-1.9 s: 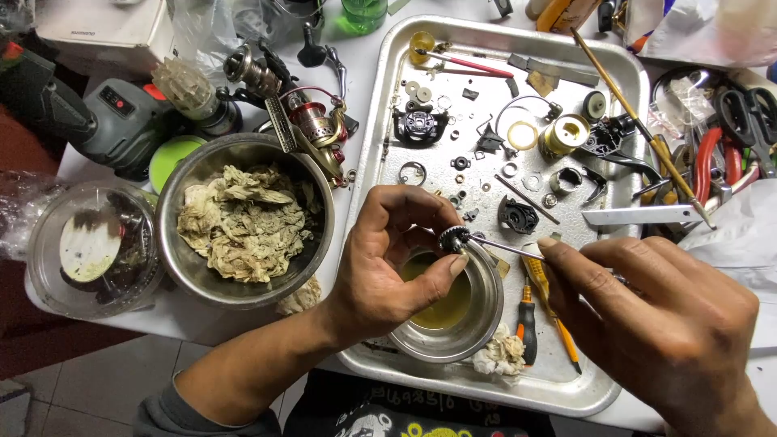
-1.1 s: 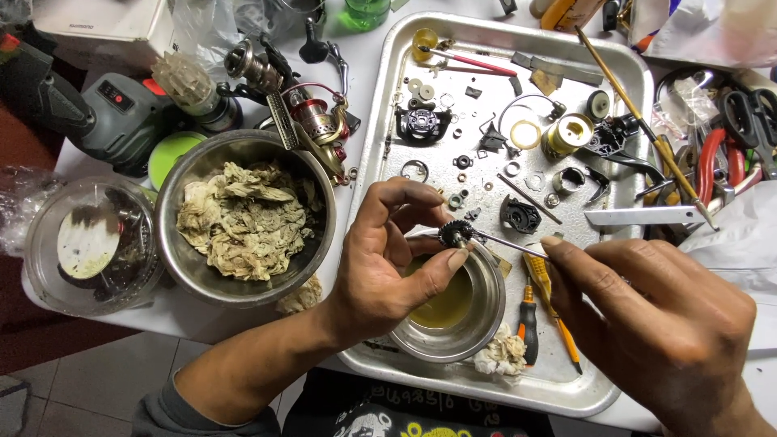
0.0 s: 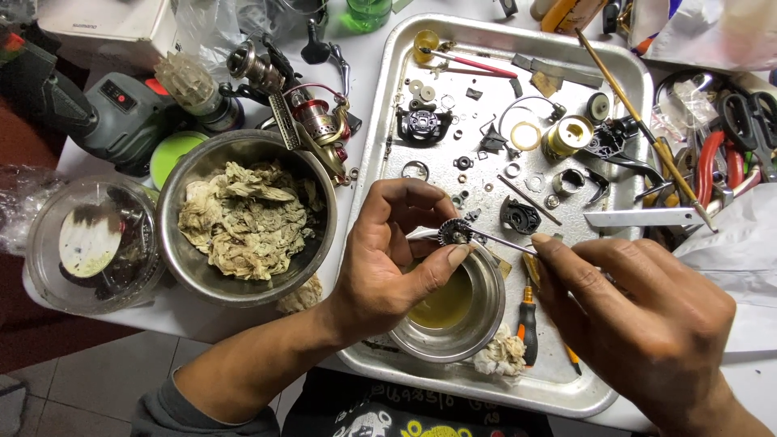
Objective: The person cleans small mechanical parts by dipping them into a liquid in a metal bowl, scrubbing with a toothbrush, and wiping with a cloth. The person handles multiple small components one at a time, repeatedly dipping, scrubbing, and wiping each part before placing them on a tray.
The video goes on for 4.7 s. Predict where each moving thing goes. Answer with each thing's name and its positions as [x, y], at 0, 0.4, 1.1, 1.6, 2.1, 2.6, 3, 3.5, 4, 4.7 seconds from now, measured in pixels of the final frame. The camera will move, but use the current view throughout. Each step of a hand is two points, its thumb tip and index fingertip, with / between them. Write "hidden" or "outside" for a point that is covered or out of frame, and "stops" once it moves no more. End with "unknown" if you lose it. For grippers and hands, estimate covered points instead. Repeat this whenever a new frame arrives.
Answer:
thin metal pick tool: [522, 249] [523, 248] [548, 246] [509, 198] [327, 199] [316, 200] [307, 200] [296, 201] [296, 213] [377, 196]
toothed drive gear with shaft: [454, 232] [456, 232] [458, 232] [360, 171] hidden hidden hidden hidden [232, 211] [215, 198]
crumpled stained tissue wad: [257, 181] [257, 181] [257, 181] [257, 181] [261, 189] [268, 190] [274, 189] [282, 198] [292, 208] [274, 199]
left hand: [459, 257]/[437, 202] [460, 256]/[438, 201] [460, 256]/[440, 198] [348, 174]/[357, 138] [251, 209]/[236, 180] [261, 197]/[239, 175] [264, 193]/[253, 185] [267, 202]/[270, 194] [278, 218]/[280, 176] [254, 202]/[251, 159]
right hand: [537, 261]/[540, 242] [535, 260]/[543, 239] [572, 249]/[569, 237] [527, 212]/[518, 203] [351, 210]/[356, 208] [314, 214]/[321, 213] [318, 204]/[331, 204] [324, 210]/[344, 217] [322, 204]/[338, 217] [394, 203]/[383, 198]

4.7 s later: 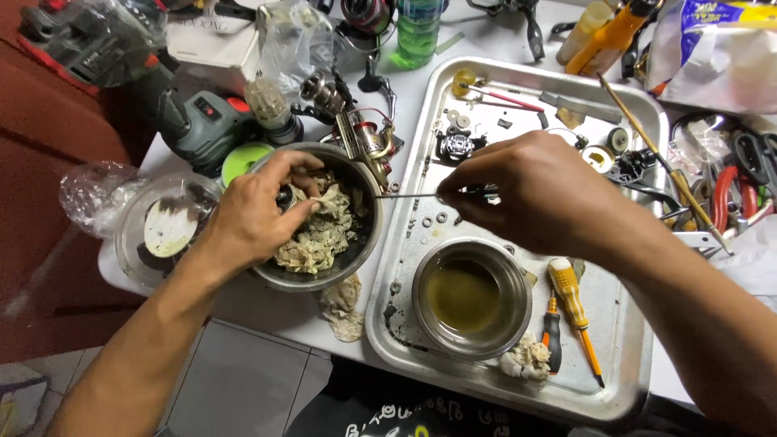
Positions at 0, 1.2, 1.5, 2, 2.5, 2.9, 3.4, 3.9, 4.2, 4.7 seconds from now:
thin metal pick tool: [430, 195] [458, 194] [487, 199] [563, 221] [559, 263] [551, 261] [550, 264] [555, 261] [555, 264] [556, 272]
toothed drive gear with shaft: [283, 195] [288, 196] [289, 186] [522, 230] [545, 214] [531, 216] [533, 220] [528, 226] [523, 227] [518, 240]
crumpled stained tissue wad: [329, 202] [333, 202] [344, 207] stops
left hand: [314, 202]/[317, 164] [324, 206]/[312, 160] [313, 197]/[305, 148] [495, 258]/[515, 194] [506, 257]/[505, 194] [505, 263]/[507, 200] [503, 267]/[511, 213] [504, 267]/[508, 235] [503, 267]/[514, 236] [502, 274]/[508, 246]
right hand: [445, 202]/[434, 198] [480, 202]/[473, 194] [511, 216]/[495, 206] [570, 253]/[561, 244] [569, 279]/[570, 264] [561, 270]/[566, 262] [561, 276]/[562, 266] [565, 272]/[564, 262] [566, 276]/[564, 262] [571, 283]/[569, 269]

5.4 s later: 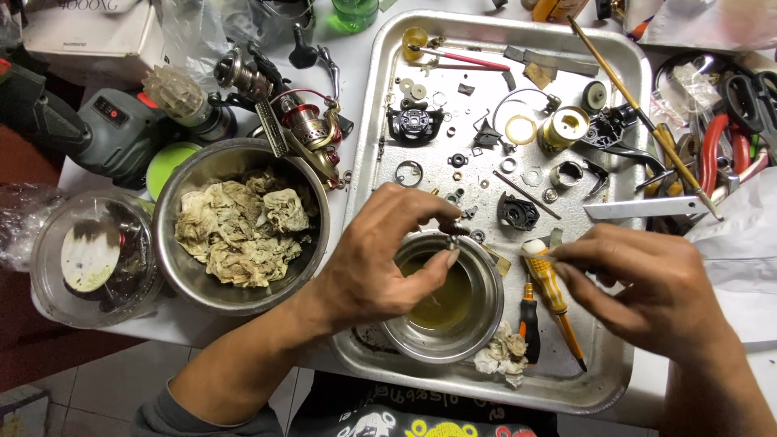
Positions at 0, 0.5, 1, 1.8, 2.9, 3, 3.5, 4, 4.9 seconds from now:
thin metal pick tool: [534, 255] [548, 231] [543, 203] [480, 224] [517, 221] [514, 225] [529, 253] stops
toothed drive gear with shaft: [453, 233] [448, 303] [456, 291] stops
small round dark gear: [477, 235] [477, 235] [477, 235] [477, 235] [475, 260] [471, 255] [459, 236] [462, 238] [460, 246]
left hand: [453, 256]/[454, 218] [450, 322]/[446, 285] [450, 293]/[454, 249] [463, 265]/[450, 251] [471, 275]/[470, 244] [465, 272]/[464, 239] [455, 252]/[454, 228] [459, 257]/[464, 228] [454, 258]/[472, 232]
right hand: [554, 273]/[551, 262] [558, 247]/[557, 239] [524, 236]/[523, 225] [475, 241]/[503, 236] [494, 256]/[468, 259] [498, 251]/[471, 245] [551, 275]/[543, 258] [543, 272]/[541, 262] [545, 263]/[543, 249]

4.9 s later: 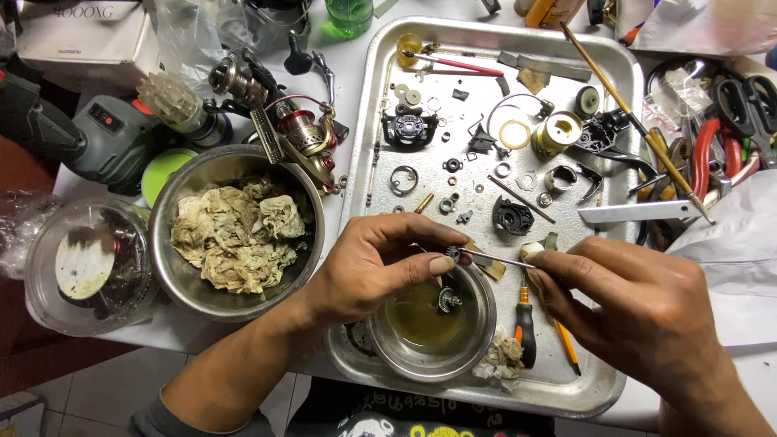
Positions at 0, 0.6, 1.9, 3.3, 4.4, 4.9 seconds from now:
left hand: [445, 266]/[464, 240] [443, 258]/[456, 243] [447, 267]/[462, 239] [442, 264]/[456, 251] [444, 261]/[459, 260] [440, 262]/[463, 255]
right hand: [536, 271]/[534, 256] [533, 271]/[530, 261] [530, 278]/[531, 266] [531, 280]/[527, 266] [528, 279]/[518, 265] [548, 274]/[533, 263]

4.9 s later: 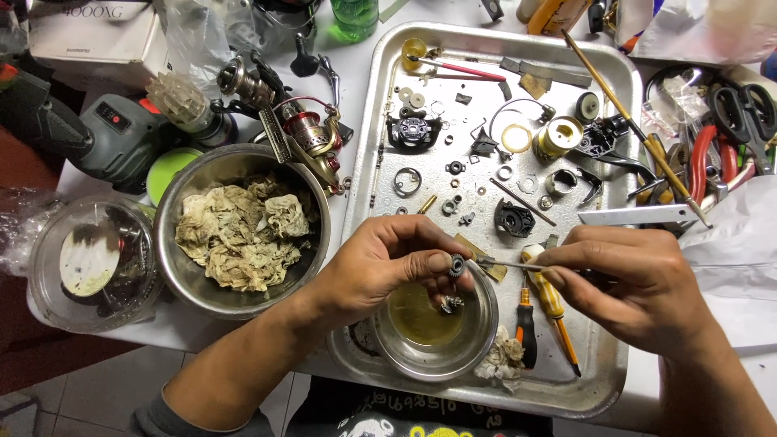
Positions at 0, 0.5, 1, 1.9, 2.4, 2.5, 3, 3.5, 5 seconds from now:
thin metal pick tool: [529, 266] [477, 226] [468, 232] [450, 243] [574, 240] [580, 245] [539, 284] [534, 282] [521, 288]
small round dark gear: [456, 263] [346, 219] hidden hidden [472, 263] [484, 265] [466, 269] [470, 265] hidden
left hand: [446, 261]/[468, 255] [346, 238]/[349, 211] [279, 261]/[283, 240] [277, 260]/[281, 231] [464, 274]/[476, 248] [479, 280]/[490, 255] [466, 286]/[464, 234] [468, 285]/[471, 232] [479, 287]/[498, 265]
right hand: [552, 274]/[536, 264] [499, 252]/[481, 228] [334, 230]/[309, 220] [492, 248]/[460, 238] [616, 267]/[598, 245] [620, 273]/[603, 251] [577, 300]/[553, 280] [569, 305]/[551, 280] [556, 308]/[539, 288]

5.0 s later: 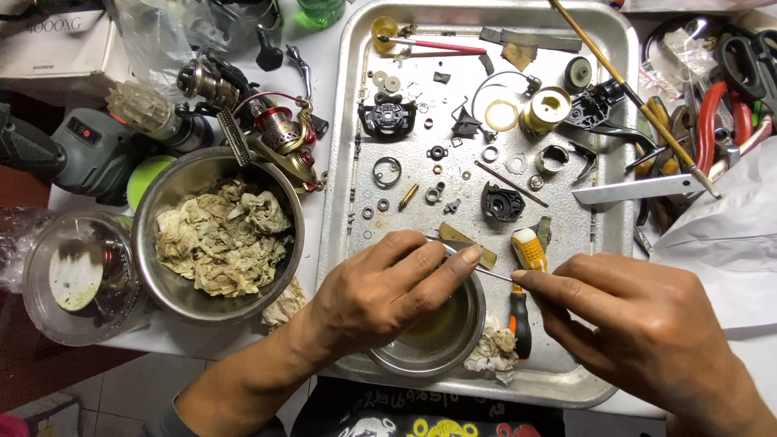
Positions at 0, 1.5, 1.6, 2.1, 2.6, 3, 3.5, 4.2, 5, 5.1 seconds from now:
left hand: [453, 280]/[467, 257] [446, 268]/[465, 248] [447, 270]/[468, 248] [447, 274]/[470, 250] [444, 270]/[467, 247] [442, 273]/[462, 241] [442, 268]/[464, 244] [448, 266]/[456, 232] [444, 268]/[431, 221] [445, 270]/[430, 223]
right hand: [540, 297]/[520, 277] [538, 304]/[522, 280] [538, 303]/[522, 279] [535, 313]/[522, 283] [537, 314]/[520, 286] [545, 313]/[520, 284] [540, 314]/[520, 283] [540, 296]/[515, 270] stops

